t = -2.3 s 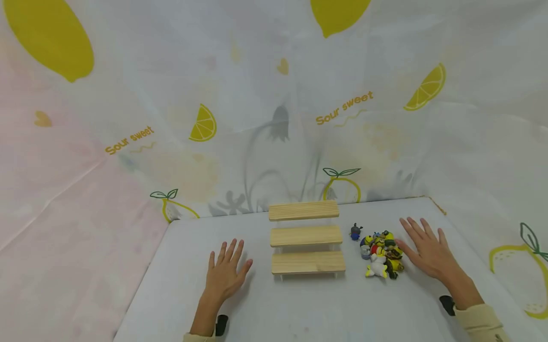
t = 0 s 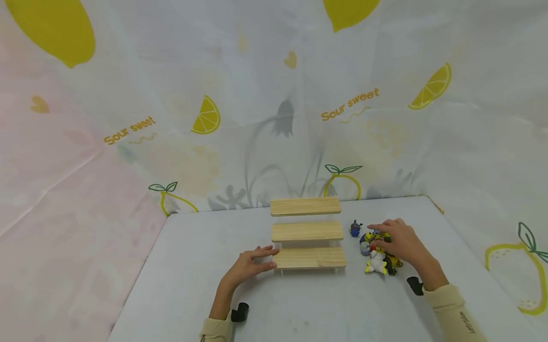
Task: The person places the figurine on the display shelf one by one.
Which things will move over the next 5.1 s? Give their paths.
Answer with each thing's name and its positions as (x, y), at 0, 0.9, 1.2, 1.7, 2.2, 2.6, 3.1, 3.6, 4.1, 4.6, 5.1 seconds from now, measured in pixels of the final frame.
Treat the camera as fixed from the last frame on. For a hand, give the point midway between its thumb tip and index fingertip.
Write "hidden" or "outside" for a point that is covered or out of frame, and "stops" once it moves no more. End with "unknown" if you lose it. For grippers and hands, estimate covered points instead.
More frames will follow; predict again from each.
yellow and dark blue figurine: (367, 237) (367, 235) (367, 233) (354, 237) (322, 242) (298, 245) (286, 250) (285, 252) stops
right hand: (367, 237) (366, 238) (366, 236) (353, 240) (319, 245) (295, 247) (281, 252) (278, 256) (278, 256) (284, 256) (308, 254)

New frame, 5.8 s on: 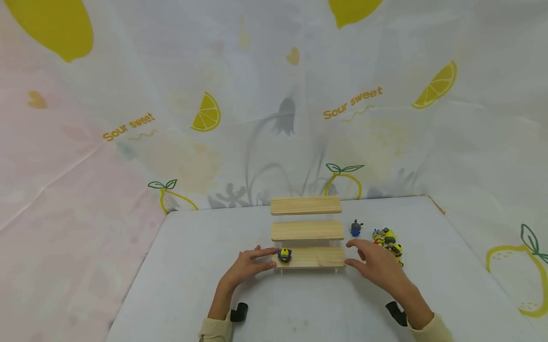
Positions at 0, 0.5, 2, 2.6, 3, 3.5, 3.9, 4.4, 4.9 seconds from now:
white and yellow long-eared figurine: hidden hidden (371, 263) (369, 260) (365, 258) (352, 253) (330, 249) (311, 250) (308, 251)
right hand: (342, 257) (359, 265) (372, 268) (367, 267) (366, 263) (354, 253) (332, 249) (313, 248) (310, 251)

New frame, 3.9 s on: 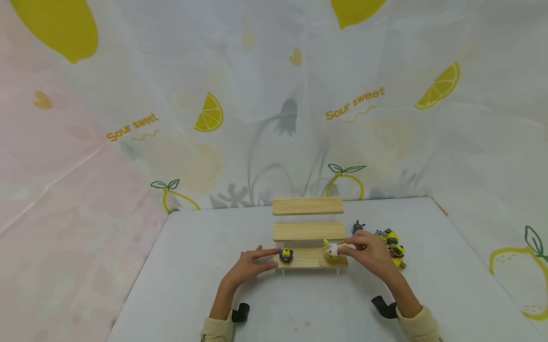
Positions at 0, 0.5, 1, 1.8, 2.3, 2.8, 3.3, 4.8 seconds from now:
white and yellow long-eared figurine: (332, 250) (313, 250) stops
right hand: (334, 250) (315, 249) (312, 251) (318, 250) (342, 252) (364, 257) (387, 265) (393, 269)

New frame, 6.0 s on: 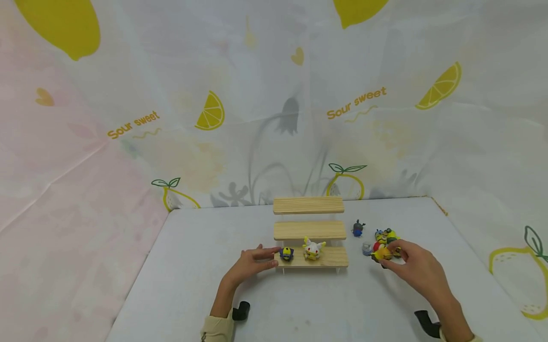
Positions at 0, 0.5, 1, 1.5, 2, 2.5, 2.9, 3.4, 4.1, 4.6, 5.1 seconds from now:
orange-yellow and black figurine: (382, 255) (366, 253) (352, 249) (340, 250) (338, 251) stops
right hand: (381, 258) (365, 257) (351, 252) (339, 253) (334, 255) stops

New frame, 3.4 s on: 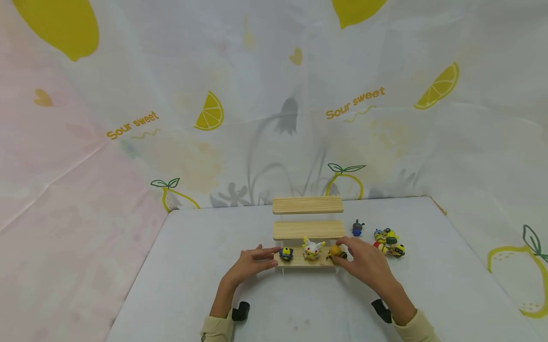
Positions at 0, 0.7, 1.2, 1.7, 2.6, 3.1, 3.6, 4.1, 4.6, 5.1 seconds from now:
right hand: (330, 255) (331, 254) (331, 254) (332, 255) (353, 250) (358, 252) (360, 249) (363, 253) stops

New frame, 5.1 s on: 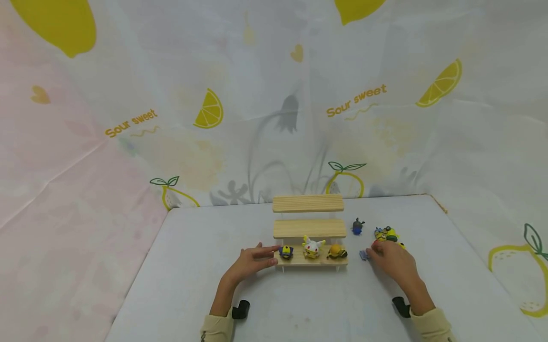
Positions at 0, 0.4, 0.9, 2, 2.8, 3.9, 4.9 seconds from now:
small gray and light blue figurine: (364, 255) (365, 253) (366, 253) (338, 221) (294, 216) (282, 223) (282, 224)
right hand: (365, 255) (356, 259) (359, 259) (330, 225) (286, 220) (274, 226) (298, 221)

